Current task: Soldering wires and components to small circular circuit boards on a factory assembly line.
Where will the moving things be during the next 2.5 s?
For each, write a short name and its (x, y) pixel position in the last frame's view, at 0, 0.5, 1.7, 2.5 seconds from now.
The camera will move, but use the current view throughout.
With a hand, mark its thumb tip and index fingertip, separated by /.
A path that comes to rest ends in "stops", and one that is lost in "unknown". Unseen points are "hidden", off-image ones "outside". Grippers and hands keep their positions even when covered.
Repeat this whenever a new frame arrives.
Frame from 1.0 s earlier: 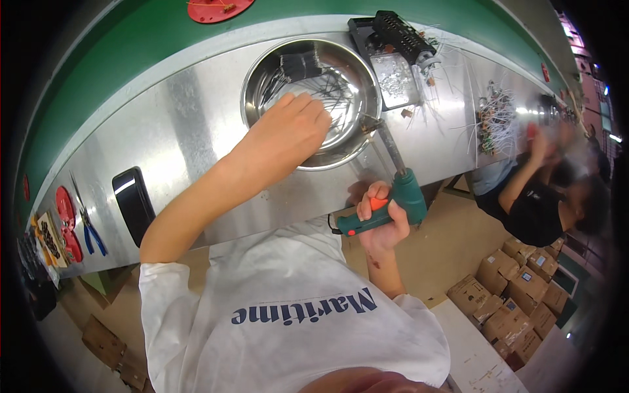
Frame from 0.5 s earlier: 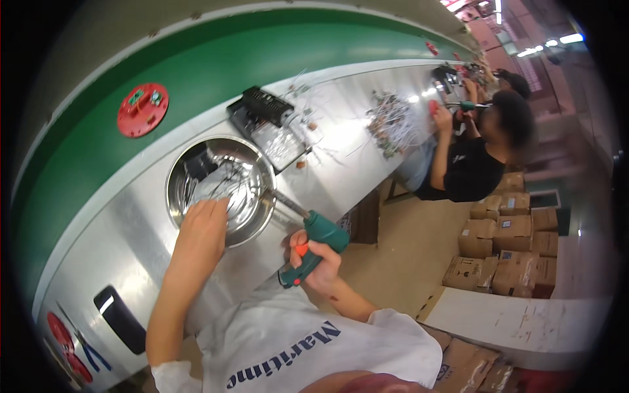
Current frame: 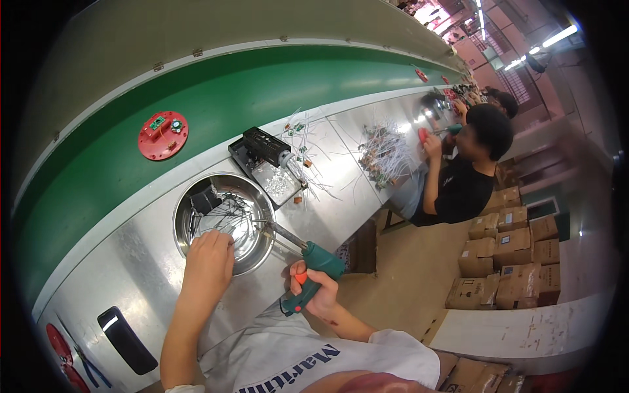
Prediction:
green soldering gun with orange trigger: (320, 261) (322, 261) (322, 257) (377, 233)
left hand: (232, 250)/(231, 247) (236, 253)/(235, 249) (224, 322)/(212, 313) (226, 325)/(214, 314)
right hand: (313, 272)/(301, 271) (314, 272)/(302, 270) (313, 264)/(302, 266) (344, 228)/(341, 223)

